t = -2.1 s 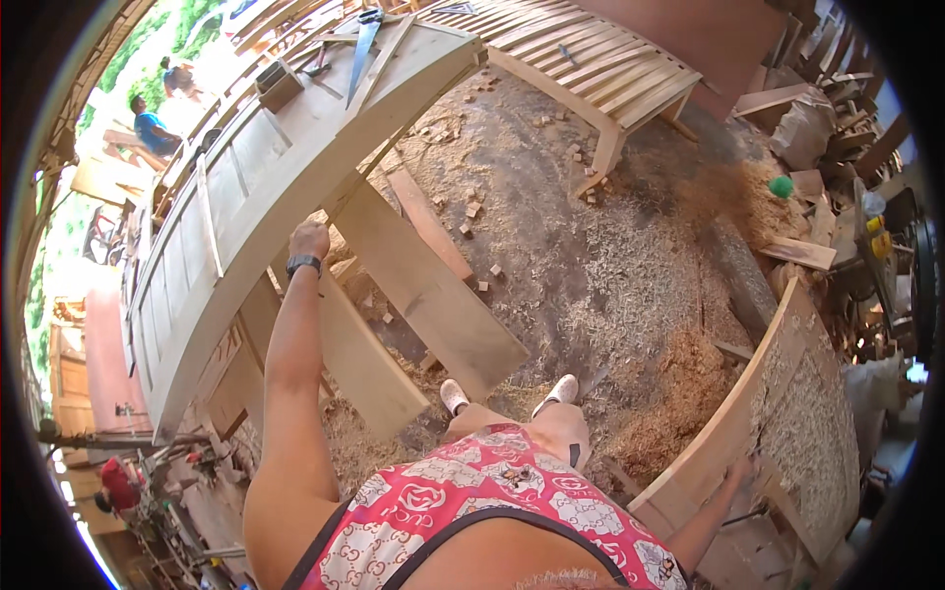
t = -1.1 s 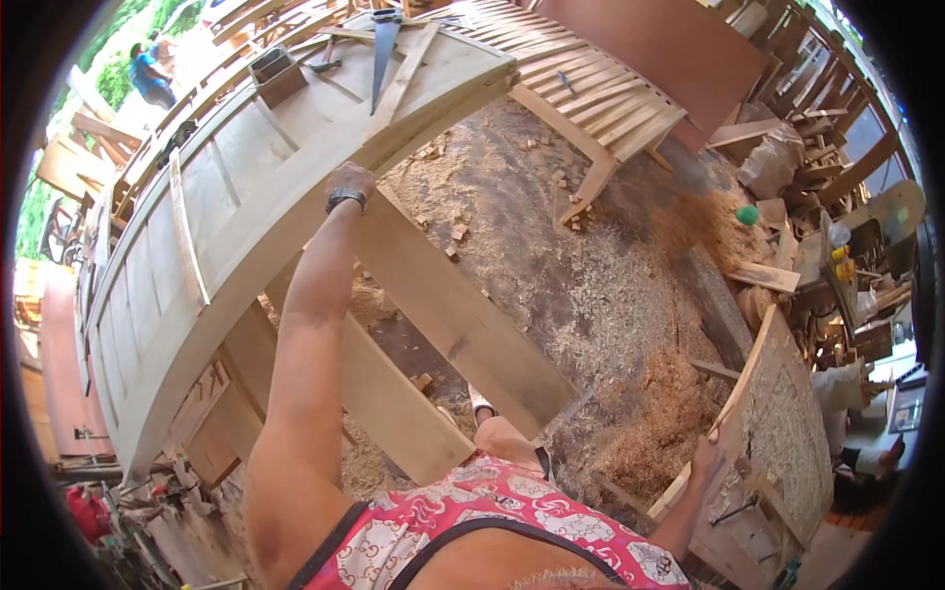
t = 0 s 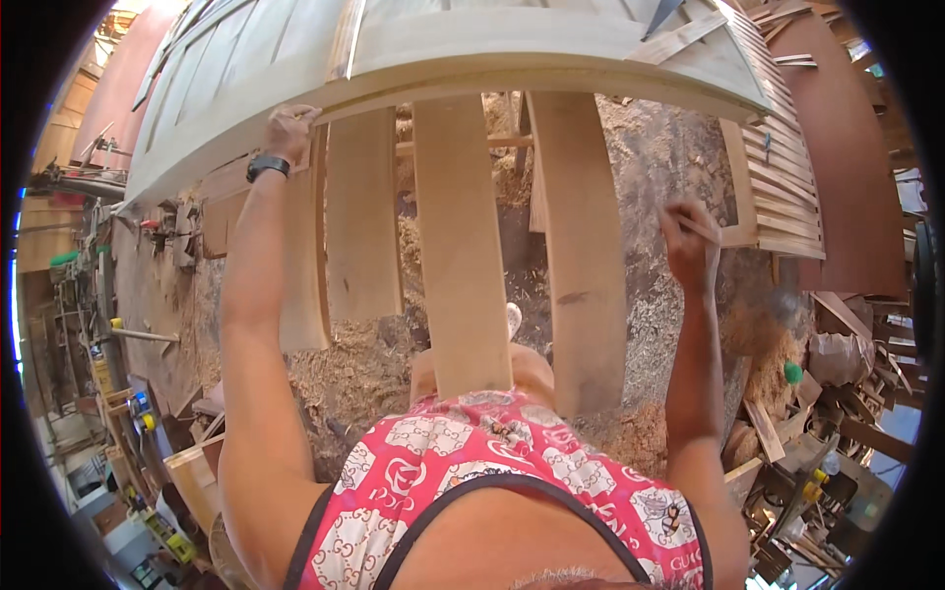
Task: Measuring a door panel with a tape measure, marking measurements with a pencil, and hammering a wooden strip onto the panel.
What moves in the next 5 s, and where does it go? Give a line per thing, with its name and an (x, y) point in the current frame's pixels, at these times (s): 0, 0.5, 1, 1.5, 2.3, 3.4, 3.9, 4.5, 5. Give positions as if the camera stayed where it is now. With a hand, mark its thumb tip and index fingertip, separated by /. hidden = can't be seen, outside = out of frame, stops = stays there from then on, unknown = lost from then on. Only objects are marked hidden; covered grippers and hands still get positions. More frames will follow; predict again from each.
yellow tape measure: (303, 117) (277, 119) (275, 118) (272, 117) (276, 119) (282, 122) (285, 123) (235, 142) (125, 239)
thin brown pencil: (690, 224) (530, 50) (473, 37) (449, 57) (436, 51) (421, 58) (427, 60) (375, 88) (318, 128)
left hand: (314, 108)/(311, 110) (291, 113)/(290, 112) (288, 111)/(284, 110) (289, 111)/(285, 111) (291, 113)/(285, 113) (298, 116)/(290, 118) (300, 117)/(292, 118) (248, 141)/(245, 141) (131, 234)/(132, 230)
right hand: (665, 210)/(668, 208) (496, 52)/(496, 59) (453, 37)/(451, 47) (452, 43)/(447, 51) (428, 46)/(425, 55) (411, 57)/(403, 70) (415, 58)/(407, 72) (661, 88)/(645, 87) (316, 116)/(320, 122)

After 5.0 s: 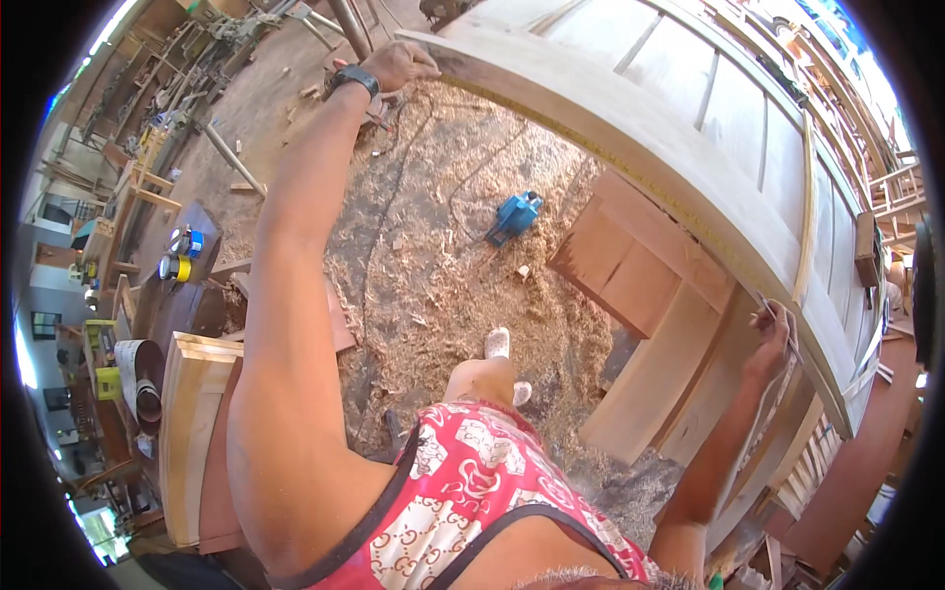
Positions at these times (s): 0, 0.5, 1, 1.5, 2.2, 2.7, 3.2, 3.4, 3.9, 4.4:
yellow tape measure: (415, 66) (414, 44) (413, 38) (415, 41) (412, 42) (408, 41) (403, 47) (373, 88) (295, 223) (377, 348)
thin brown pencil: (771, 313) (694, 227) (522, 67) (504, 57) (498, 54) (496, 56) (514, 149) (521, 193) (592, 327) (640, 446)
left hand: (435, 73)/(432, 69) (427, 52)/(428, 48) (432, 47)/(428, 43) (432, 48)/(432, 43) (428, 49)/(427, 44) (424, 49)/(422, 47) (423, 55)/(424, 47) (387, 102)/(387, 101) (309, 237)/(315, 236) (403, 358)/(397, 355)
right hand: (783, 316)/(771, 307) (683, 206)/(674, 204) (498, 59)/(500, 65) (493, 51)/(488, 55) (485, 50)/(483, 58) (484, 51)/(480, 57) (504, 67)/(490, 76) (511, 182)/(501, 190) (643, 370)/(642, 367) (654, 440)/(659, 429)

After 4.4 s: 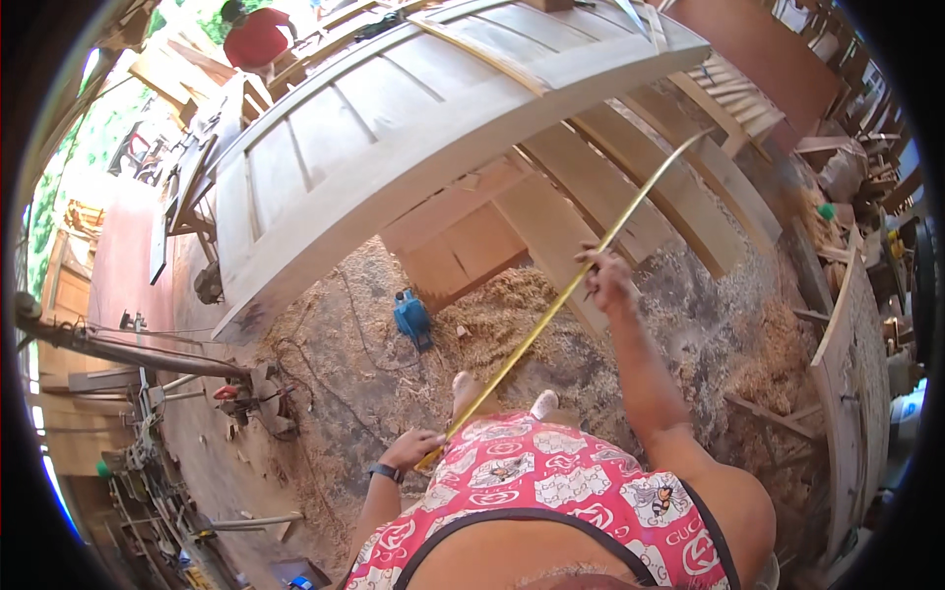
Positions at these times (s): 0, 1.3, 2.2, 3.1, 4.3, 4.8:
yellow tape measure: (427, 457) (553, 222) stops
thin brown pencil: (594, 265) (685, 213) hidden hidden (691, 126) (555, 83)
orange and black claw hammer: hidden hidden hidden hidden (588, 8) outside
left hand: (443, 441)/(444, 446) (567, 229)/(550, 215) (708, 152)/(702, 152) (639, 109)/(628, 111) (683, 116)/(676, 122) (556, 72)/(550, 82)
right hand: (590, 251)/(584, 245) (689, 217)/(681, 211) (822, 154)/(823, 152) (862, 115)/(864, 110) (593, 4)/(586, 3) outside

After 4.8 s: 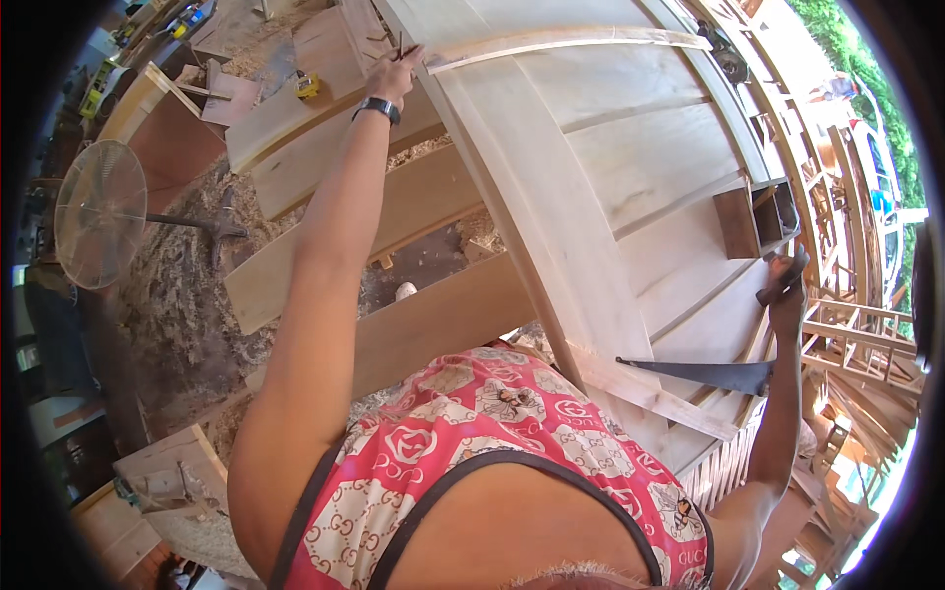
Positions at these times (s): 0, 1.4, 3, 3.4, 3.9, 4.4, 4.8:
thin brown pencil: (400, 46) (429, 57) (420, 80) (409, 82) (405, 83) stops
orange and black claw hammer: (784, 276) (506, 77) (528, 65) (523, 63) (519, 62) (515, 93) (522, 95)
left hand: (424, 47)/(421, 51) (447, 58)/(442, 56) (433, 90)/(425, 106) (422, 94)/(429, 101) stops
right hand: (778, 273)/(785, 257) (512, 94)/(504, 46) (525, 66)/(524, 58) (521, 68)/(522, 60) (524, 69)/(521, 64) (500, 109)/(508, 76) (513, 109)/(522, 41)

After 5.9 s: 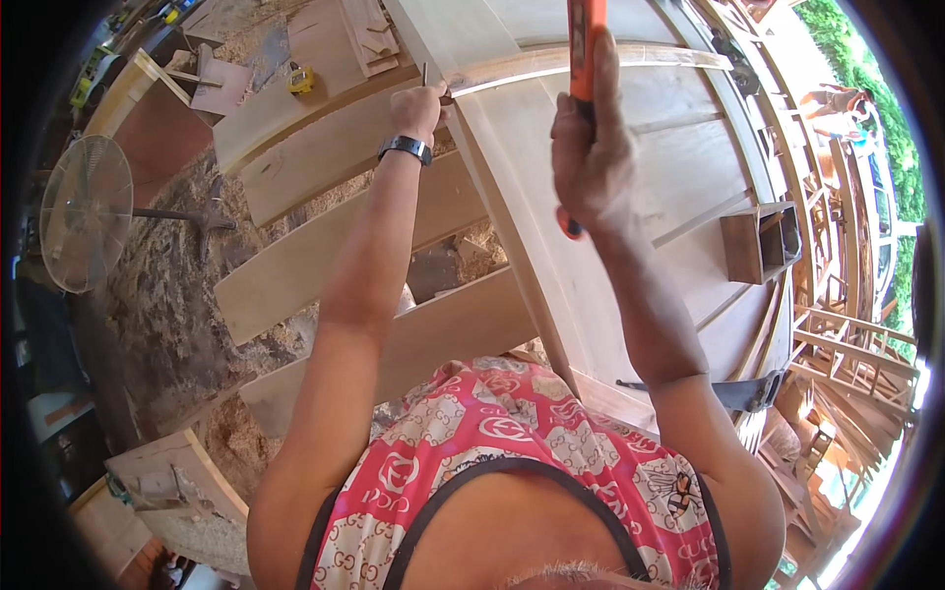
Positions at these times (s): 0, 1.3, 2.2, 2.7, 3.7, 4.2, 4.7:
thin brown pencil: (425, 75) hidden hidden hidden outside (408, 49) (407, 55)
orange and black claw hammer: (585, 74) (538, 249) (520, 277) (534, 130) (594, 191) (540, 114) (505, 64)
left hand: (442, 83)/(447, 93) (762, 228)/(759, 211) (768, 213)/(764, 206) (771, 217)/(771, 210) (477, 7)/(473, 6) (426, 51)/(409, 25) (426, 52)/(406, 25)
right hand: (571, 117)/(597, 54) (537, 218)/(530, 196) (520, 215)/(517, 195) (515, 244)/(513, 222) (570, 193)/(572, 181) (517, 127)/(524, 108) (505, 80)/(495, 25)

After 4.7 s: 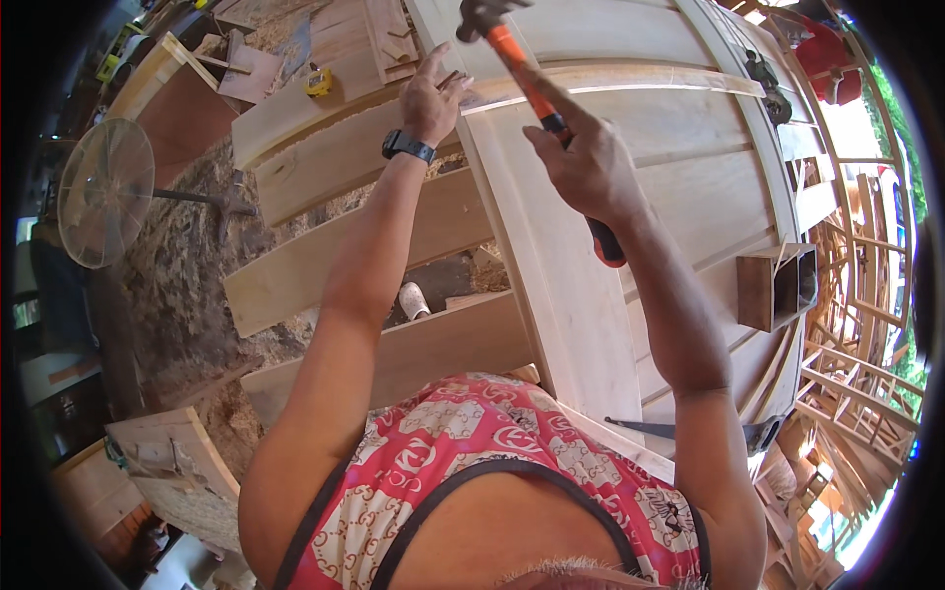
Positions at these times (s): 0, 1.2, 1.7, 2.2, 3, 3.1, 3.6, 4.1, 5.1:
yellow tape measure: (319, 84) (319, 84) (319, 84) (319, 84) (358, 105) (364, 108) (396, 127) (603, 540) (693, 539)
thin brown pencil: (447, 80) (435, 95) (438, 94) (437, 97) hidden hidden hidden (566, 541) hidden
orange and black claw hammer: (543, 115) (537, 128) (537, 107) (564, 73) (605, 293) (627, 292) (625, 286) (625, 324) (625, 324)
left hand: (467, 79)/(449, 48) (479, 106)/(427, 63) (474, 112)/(428, 70) (478, 107)/(432, 71) (376, 83)/(366, 52) (370, 87)/(368, 71) (388, 93)/(411, 112) (618, 516)/(613, 524) (707, 527)/(706, 524)
right hand: (541, 133)/(536, 70) (521, 129)/(516, 71) (527, 141)/(520, 89) (547, 106)/(573, 41) (581, 322)/(601, 294) (608, 328)/(633, 294) (584, 359)/(601, 332) (575, 540)/(630, 524) (691, 548)/(700, 527)

